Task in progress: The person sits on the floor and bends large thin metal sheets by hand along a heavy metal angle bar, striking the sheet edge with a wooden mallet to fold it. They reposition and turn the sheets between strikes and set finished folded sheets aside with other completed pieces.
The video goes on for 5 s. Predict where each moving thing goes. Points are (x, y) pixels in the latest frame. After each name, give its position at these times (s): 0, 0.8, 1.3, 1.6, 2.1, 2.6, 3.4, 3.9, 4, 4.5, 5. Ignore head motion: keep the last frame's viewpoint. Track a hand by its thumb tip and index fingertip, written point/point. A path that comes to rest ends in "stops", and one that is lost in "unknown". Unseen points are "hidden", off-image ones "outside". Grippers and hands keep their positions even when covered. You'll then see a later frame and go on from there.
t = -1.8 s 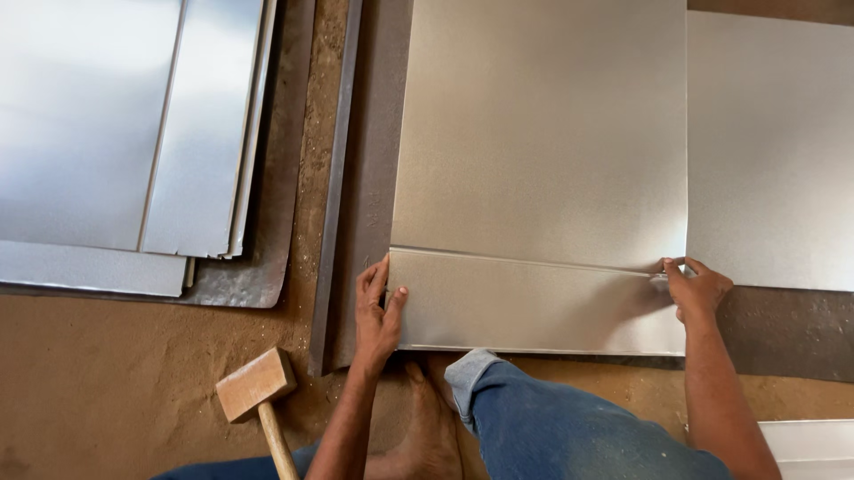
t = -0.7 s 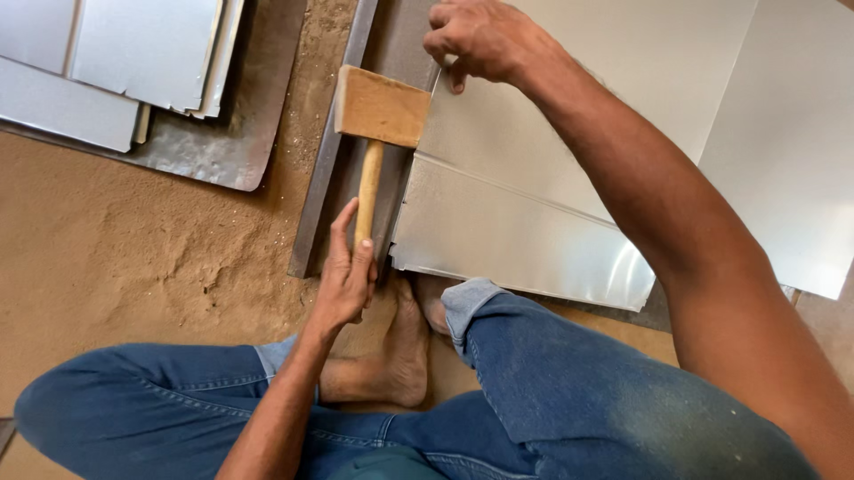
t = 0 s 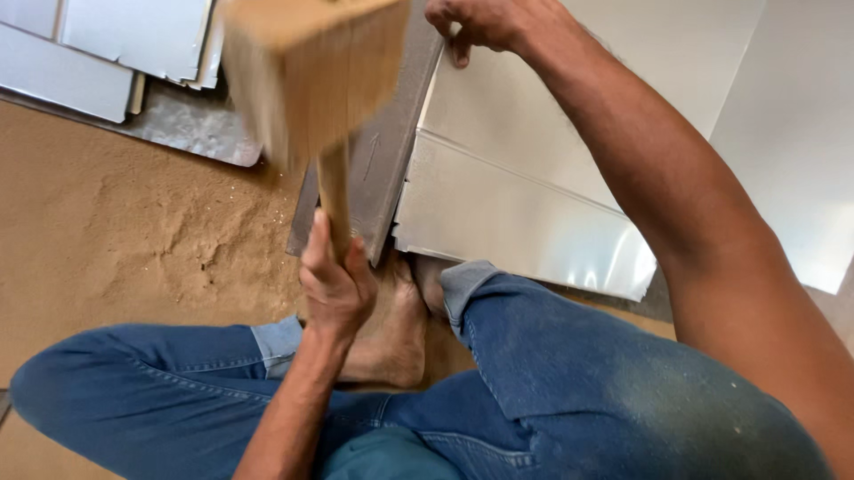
wooden mallet: (320, 93) (236, 79) (302, 65) (341, 163) (265, 96) (273, 94) (219, 36) (297, 85) (288, 92) (232, 95) outside
large creased metal sheet: (574, 133) (572, 118) (566, 110) (596, 104) (566, 97) (570, 98) (559, 95) (562, 74) (566, 70) (578, 60) (592, 29)
left hand: (361, 233)/(324, 206) (340, 192)/(335, 196) (348, 195)/(343, 205) (346, 243)/(318, 234) (322, 236)/(310, 239) (336, 204)/(332, 210) (283, 189)/(294, 197) (298, 195)/(303, 208) (310, 214)/(303, 223) (332, 130)/(322, 146) outside
right hand: (458, 43)/(470, 39) (433, 132)/(462, 31) (424, 122)/(437, 55) (428, 162)/(439, 68) (421, 150)/(439, 52) (415, 152)/(434, 52) (407, 150)/(422, 62) (408, 139)/(416, 52) (407, 139)/(417, 52) outside outside

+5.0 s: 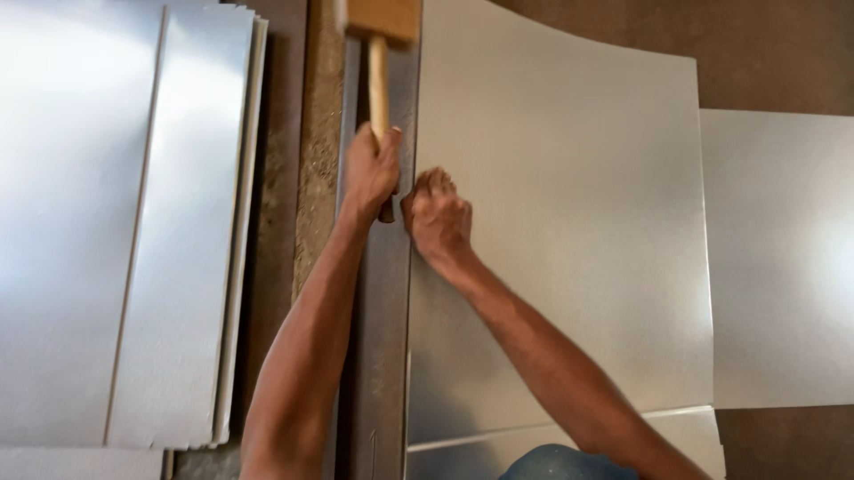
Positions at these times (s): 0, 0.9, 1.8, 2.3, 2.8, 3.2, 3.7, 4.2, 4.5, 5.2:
wooden mallet: (379, 27) outside (253, 67) (354, 147) (360, 243) (212, 403) (241, 408) outside (356, 322) (268, 319)
large creased metal sheet: (560, 253) (555, 225) (555, 257) (550, 264) (545, 263) (545, 279) (535, 301) (537, 311) (545, 299) (546, 288)
left hand: (393, 123)/(394, 138) (348, 54)/(371, 68) (352, 172)/(349, 179) (358, 257)/(352, 265) (354, 356)/(351, 360) (347, 433)/(353, 436) outside outside (347, 434)/(353, 438) (349, 423)/(359, 434)
right hand: (418, 177)/(425, 164) (415, 199)/(421, 182) (392, 232)/(425, 172) (419, 206)/(421, 171) (422, 246)/(424, 211) (426, 297)/(427, 261) (432, 326)/(429, 291) (396, 400)/(433, 323) (399, 380)/(435, 303) (394, 365)/(427, 283)

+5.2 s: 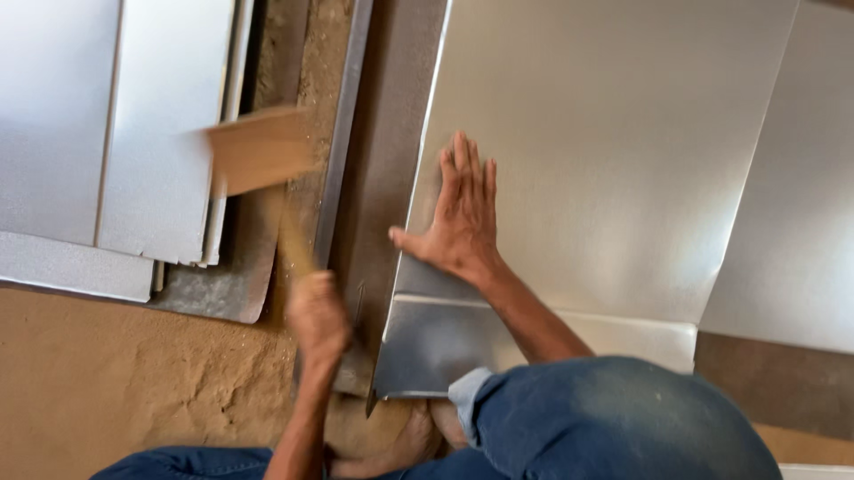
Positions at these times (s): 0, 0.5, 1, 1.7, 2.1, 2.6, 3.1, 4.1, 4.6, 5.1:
wooden mallet: (264, 160) (349, 160) (176, 134) (152, 42) outside outside outside outside outside (256, 398)
large creased metal sheet: (580, 173) (581, 186) (588, 173) (592, 181) (599, 148) (604, 137) (606, 127) (604, 130) (599, 148) (599, 165)
left hand: (342, 283)/(351, 298) (324, 266)/(339, 288) (306, 241)/(339, 259) (293, 157)/(323, 190) (284, 135)/(314, 139) (306, 58)/(329, 81) outside/(343, 9) outside outside/(372, 7) (237, 355)/(237, 354)
right hand: (396, 236)/(447, 148) (398, 226)/(449, 141) (403, 189)/(451, 111) (405, 124)/(458, 55) (410, 77)/outside outside outside outside outside (506, 290)/(528, 229)

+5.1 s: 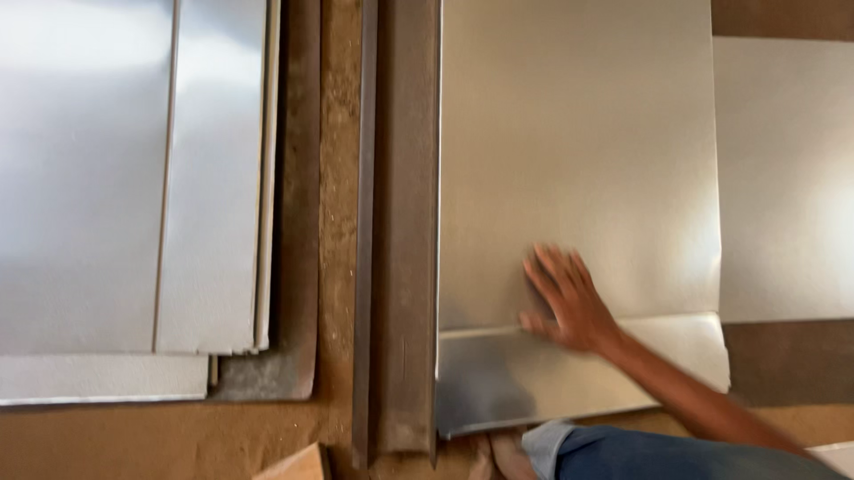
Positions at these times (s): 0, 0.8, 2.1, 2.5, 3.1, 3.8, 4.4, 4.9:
large creased metal sheet: (576, 193) (801, 422) outside outside outside stops
large creased metal sheet: (120, 173) (120, 173) (120, 173) (120, 173) (120, 173) (123, 231) (488, 151) (538, 234)
left hand: (288, 434)/(286, 434) (450, 335)/(439, 313) (533, 294)/(528, 267) (476, 402)/(475, 372) (355, 391)/(348, 365) (234, 383)/(219, 365) (271, 382)/(249, 367) (315, 357)/(261, 348)
right hand: (524, 320)/(530, 261) (597, 366)/(595, 336) (605, 386)/(614, 345) (640, 306)/(657, 263) (553, 230)/(565, 197) (212, 212)/(239, 208) (835, 141)/(833, 142) (759, 299)/(764, 312)

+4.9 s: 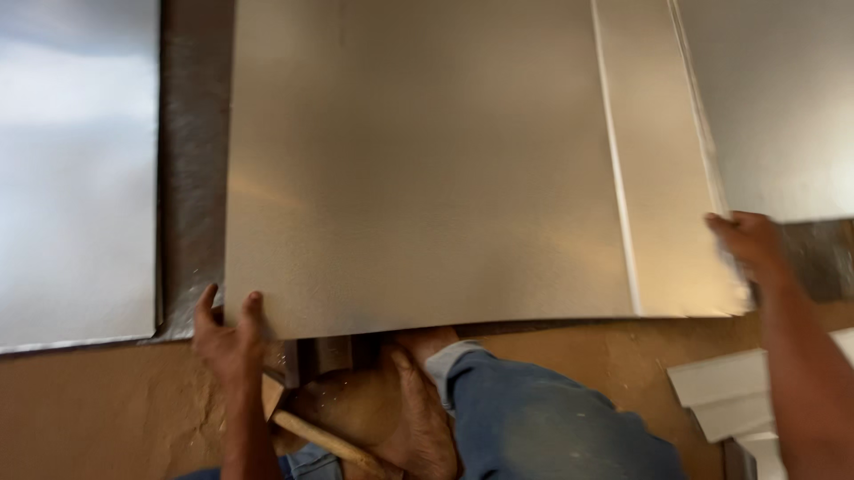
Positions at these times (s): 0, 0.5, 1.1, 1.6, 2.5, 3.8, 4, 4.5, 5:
wooden mallet: (272, 400) (272, 400) (272, 400) (272, 400) (272, 400) (256, 396) (243, 394) (313, 297) (310, 288)
large creased metal sheet: (460, 160) (406, 161) (456, 171) (472, 164) (519, 163) (496, 200) (496, 200) (491, 183) (506, 175)
left hand: (260, 291)/(211, 286) (249, 325)/(212, 314) (255, 344)/(230, 315) (269, 340)/(243, 311) (328, 307)/(327, 309) (327, 425)/(270, 420) (308, 442)/(274, 421) (347, 399)/(316, 372) (343, 402)/(321, 384)
right hand: (702, 216)/(713, 231) (668, 235)/(695, 240) (682, 235)/(691, 239) (654, 317)/(668, 260) (709, 283)/(728, 235) (481, 217)/(471, 191) (369, 229)/(345, 216) (368, 218)/(372, 209) (368, 215)/(365, 206)

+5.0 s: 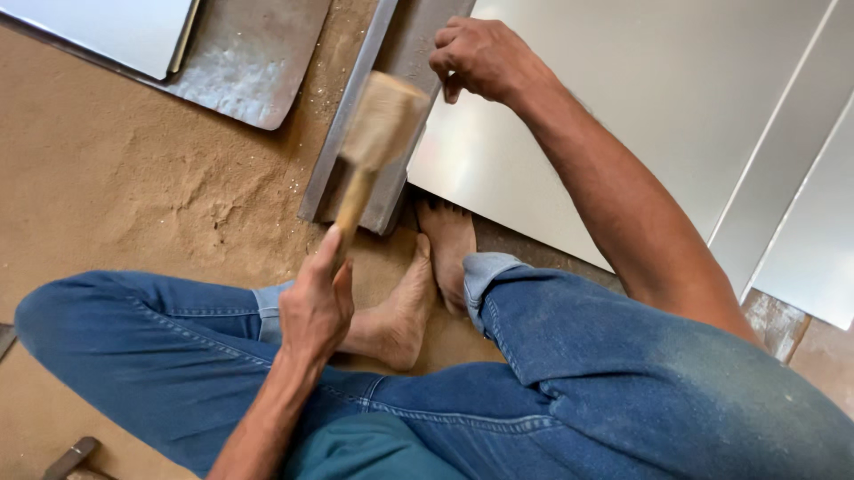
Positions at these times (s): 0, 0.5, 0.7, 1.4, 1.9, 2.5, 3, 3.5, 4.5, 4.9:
wooden mallet: (380, 131) (323, 121) (134, 147) (374, 119) outside outside outside outside outside outside
large creased metal sheet: (640, 120) (637, 108) (629, 122) (663, 75) (656, 87) outside (696, 56) (687, 50) (678, 46) (678, 59)
left hand: (349, 267)/(336, 238) (326, 256)/(301, 226) (297, 261)/(305, 245) (353, 233)/(339, 199) outside outside outside outside outside outside
right hand: (447, 88)/(454, 76) (453, 88)/(459, 76) (455, 89)/(460, 78) (430, 45)/outside outside outside outside outside outside outside

